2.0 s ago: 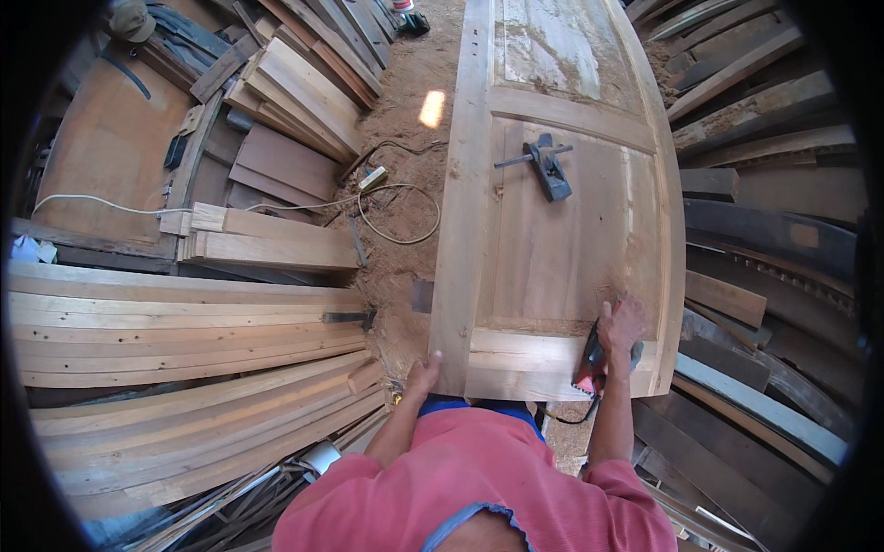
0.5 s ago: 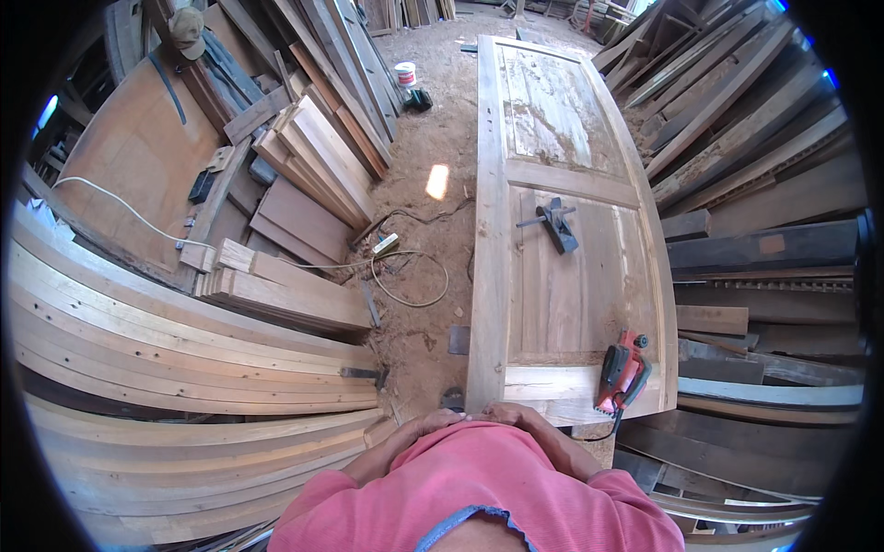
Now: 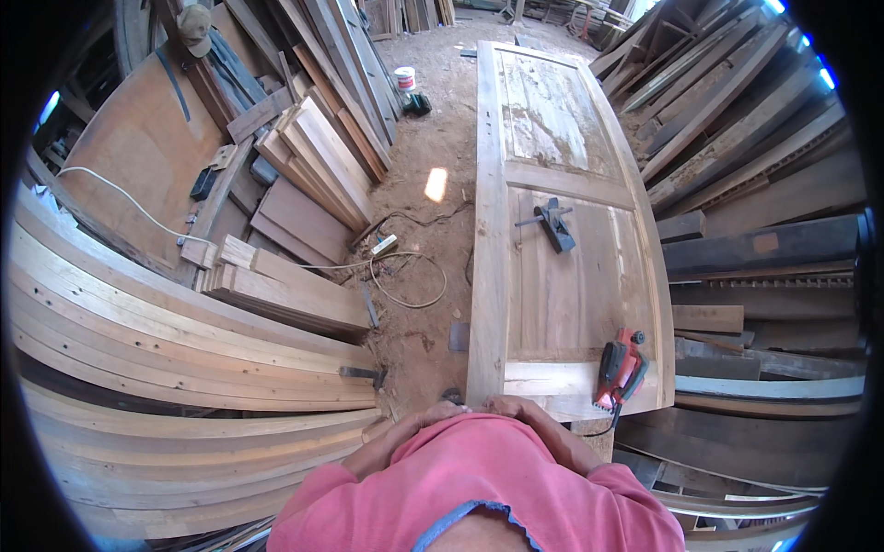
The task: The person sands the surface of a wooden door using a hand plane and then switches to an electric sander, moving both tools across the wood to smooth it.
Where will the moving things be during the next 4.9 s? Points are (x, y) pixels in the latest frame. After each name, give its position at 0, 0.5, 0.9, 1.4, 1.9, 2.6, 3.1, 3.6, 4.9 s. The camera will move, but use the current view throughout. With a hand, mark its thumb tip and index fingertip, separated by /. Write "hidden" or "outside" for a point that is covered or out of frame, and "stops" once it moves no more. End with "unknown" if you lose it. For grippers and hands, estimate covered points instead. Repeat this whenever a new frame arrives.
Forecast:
dark wooden hand plane with crossbar handle: (554, 225) (554, 225) (554, 225) (554, 225) (546, 236) (469, 291) (472, 267) (474, 182) (472, 195)
left hand: (459, 410)/(462, 418) (480, 390)/(475, 398) (499, 381)/(499, 350) (484, 234)/(482, 210) (473, 278)/(448, 263) (480, 264)/(467, 234) (481, 243)/(470, 227) (481, 165)/(473, 156) (480, 171)/(474, 157)
right hand: (468, 417)/(474, 423) (493, 379)/(494, 389) (528, 328)/(541, 319) (523, 225)/(558, 227) (535, 244)/(553, 230) (478, 308)/(471, 291) (460, 275)/(483, 250) (467, 189)/(483, 175) (466, 200)/(482, 181)

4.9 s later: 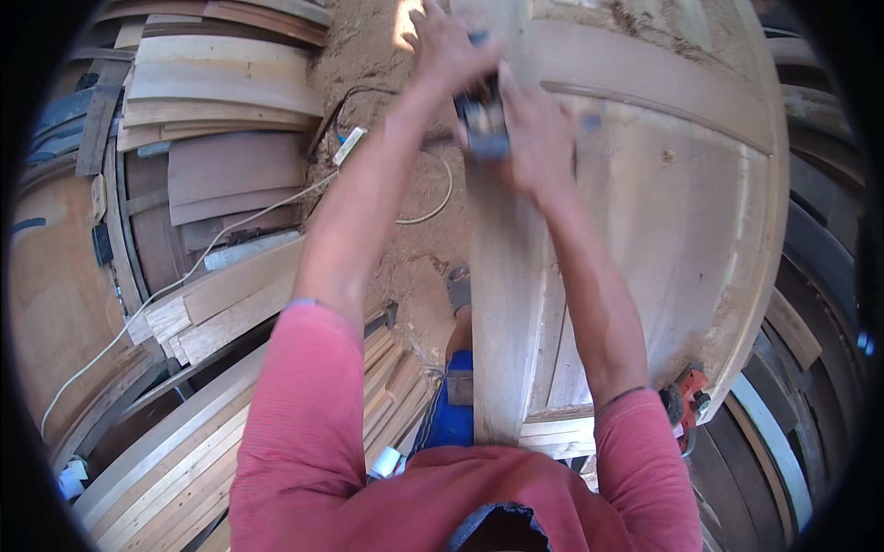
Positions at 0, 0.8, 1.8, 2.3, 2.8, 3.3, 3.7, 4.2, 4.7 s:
dark wooden hand plane with crossbar handle: (481, 102) (493, 82) (519, 292) (562, 164) (628, 374) (588, 418) (504, 431) (517, 259) (501, 175)
left hand: (495, 39)/(475, 2) (535, 40)/(518, 5) (537, 221)/(542, 183) (491, 54)/(434, 10) (461, 412)/(464, 410) (489, 425)/(491, 396) (514, 397)/(482, 369) (528, 213)/(517, 176) (528, 127)/(508, 87)
right hand: (464, 132)/(503, 71) (506, 131)/(533, 77) (504, 310)/(536, 277) (582, 179)/(610, 144) (655, 406)/(636, 380) (572, 447)/(604, 407) (497, 438)/(522, 409) (514, 303)/(529, 269) (490, 223)/(531, 164)

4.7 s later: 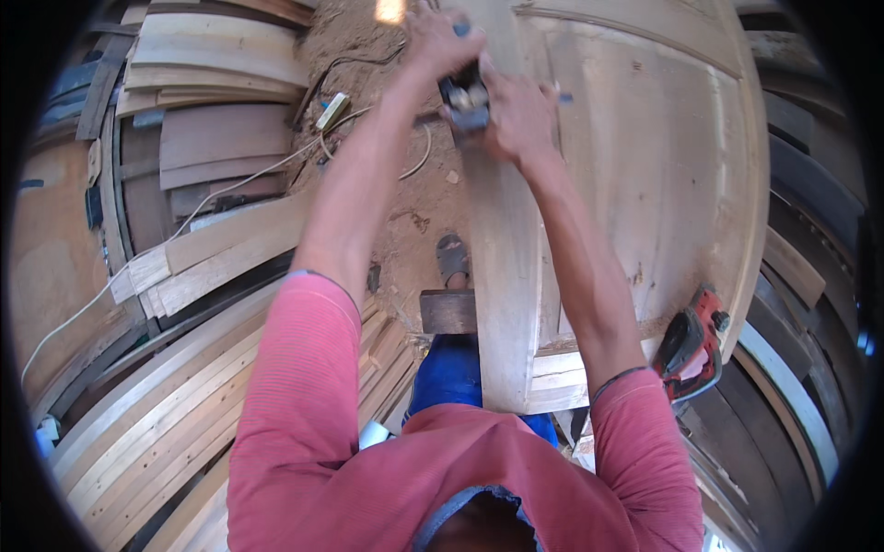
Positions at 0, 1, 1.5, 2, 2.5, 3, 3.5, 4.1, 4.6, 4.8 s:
dark wooden hand plane with crossbar handle: (464, 87) (490, 308) (493, 183) (595, 353) (524, 407) (576, 431) (490, 429) (493, 424) (496, 403) (536, 424)
left hand: (485, 43)/(466, 16) (504, 246)/(505, 208) (496, 120)/(469, 71) (485, 426)/(502, 406) (491, 355)/(483, 319) (499, 398)/(531, 354) (513, 383)/(497, 344) (508, 371)/(515, 341) (518, 360)/(515, 320) (509, 353)/(524, 311)
right hand: (453, 122)/(488, 69) (476, 324)/(509, 277) (492, 229)/(529, 169) (593, 375)/(609, 338) (512, 429)/(554, 392) (581, 446)/(593, 425) (484, 435)/(511, 406) (495, 419)/(512, 394) (496, 408)/(525, 382) (515, 436)/(539, 426)

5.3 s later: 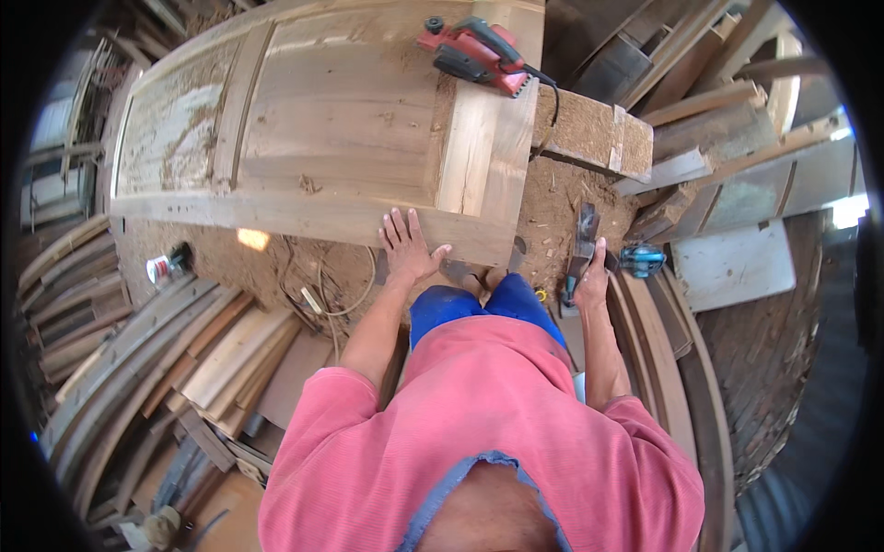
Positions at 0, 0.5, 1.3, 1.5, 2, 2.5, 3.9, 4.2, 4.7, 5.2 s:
dark wooden hand plane with crossbar handle: (583, 251) (571, 235) (483, 262) (528, 239) (492, 256) (548, 259) (542, 230) (449, 246) (449, 259) (453, 255)
left hand: (444, 249)/(405, 211) (452, 232)/(440, 191) (529, 247)/(536, 238) (558, 237)/(564, 231) (528, 253)/(543, 246) (574, 264)/(584, 257) (569, 243)/(579, 237) (497, 255)/(510, 247) (501, 265)/(512, 260) (506, 262)/(514, 259)
right hand: (600, 239)/(584, 238) (563, 238)/(587, 238) (477, 254)/(513, 260) (507, 236)/(539, 244) (465, 246)/(511, 261) (522, 254)/(547, 270) (527, 244)/(540, 246) (452, 258)/(484, 256) (454, 269)/(484, 265) (454, 266)/(473, 264)

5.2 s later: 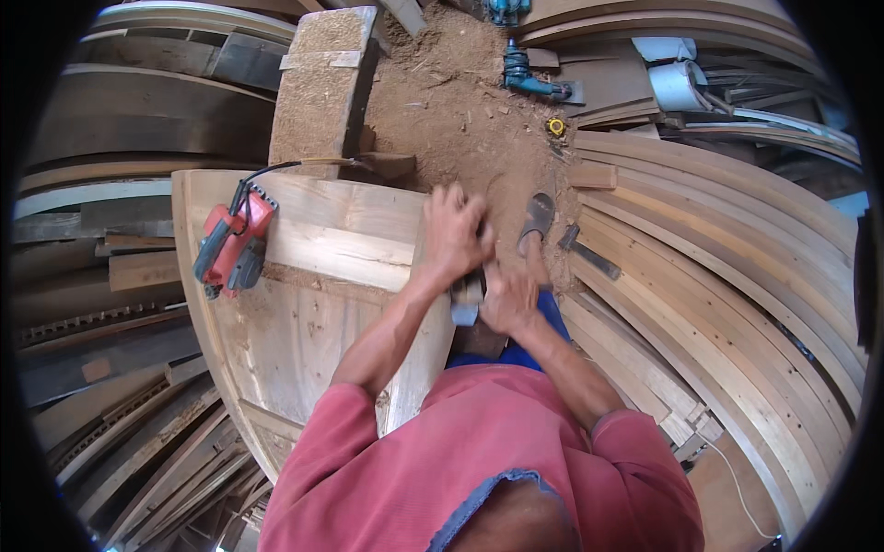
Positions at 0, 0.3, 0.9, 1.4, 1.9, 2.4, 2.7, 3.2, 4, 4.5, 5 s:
dark wooden hand plane with crossbar handle: (470, 280) (456, 215) (449, 283) (600, 230) (573, 249) (561, 192) (492, 203) (494, 246) (413, 144) (513, 141) (431, 277)
left hand: (485, 210)/(482, 199) (470, 165)/(457, 152) (462, 217)/(458, 208) (424, 222)/(393, 191) (459, 352)/(419, 346) (436, 357)/(404, 366) (418, 301)/(388, 289) (463, 195)/(457, 189) (343, 176)/(330, 168) (435, 363)/(408, 387) (400, 442)/(393, 457)
right hand: (485, 276)/(486, 248) (474, 231)/(475, 198) (461, 278)/(461, 243) (600, 219)/(596, 229) (565, 244)/(583, 249) (552, 182)/(554, 191) (511, 218)/(499, 159) (485, 271)/(473, 204) (419, 169)/(417, 112) (506, 125)/(501, 114) (438, 296)/(412, 252)

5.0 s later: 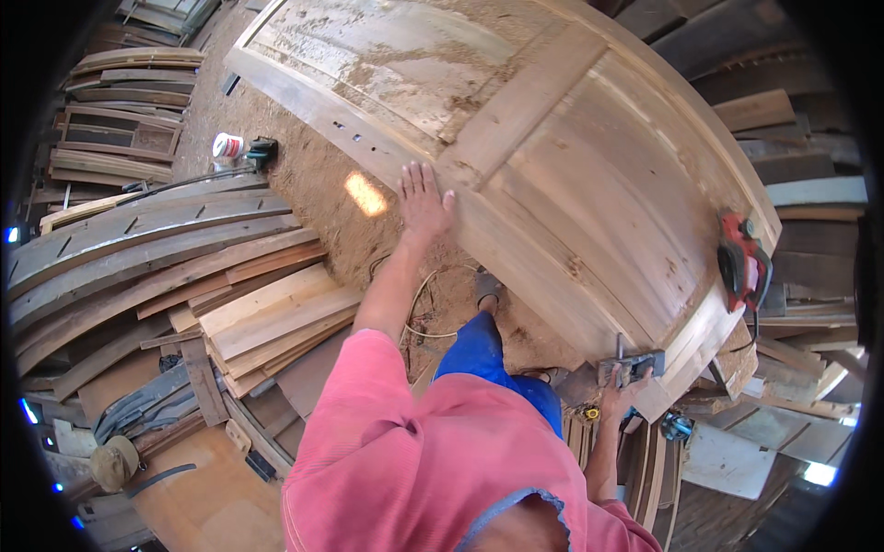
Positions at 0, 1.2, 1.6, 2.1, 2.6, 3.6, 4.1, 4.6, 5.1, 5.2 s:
dark wooden hand plane with crossbar handle: (631, 368) (629, 363) (630, 358) (595, 333) (594, 338) (586, 323) (576, 313) (547, 170) (534, 143) (534, 143)
left hand: (447, 193)/(420, 165) (479, 220)/(455, 183) (423, 164)/(397, 135) (325, 115)/(307, 103) (349, 132)/(341, 108) (382, 207)/(384, 176) (445, 258)/(450, 263) (461, 237)/(468, 255) (410, 203)/(431, 224) (398, 200)/(421, 216)
right hand: (618, 366)/(652, 368) (620, 360)/(649, 371) (636, 354)/(651, 371) (612, 334)/(617, 363) (603, 338)/(611, 369) (595, 325)/(609, 358) (587, 302)/(610, 324) (567, 184)/(585, 181) (468, 240)/(474, 257) (466, 237)/(469, 255)

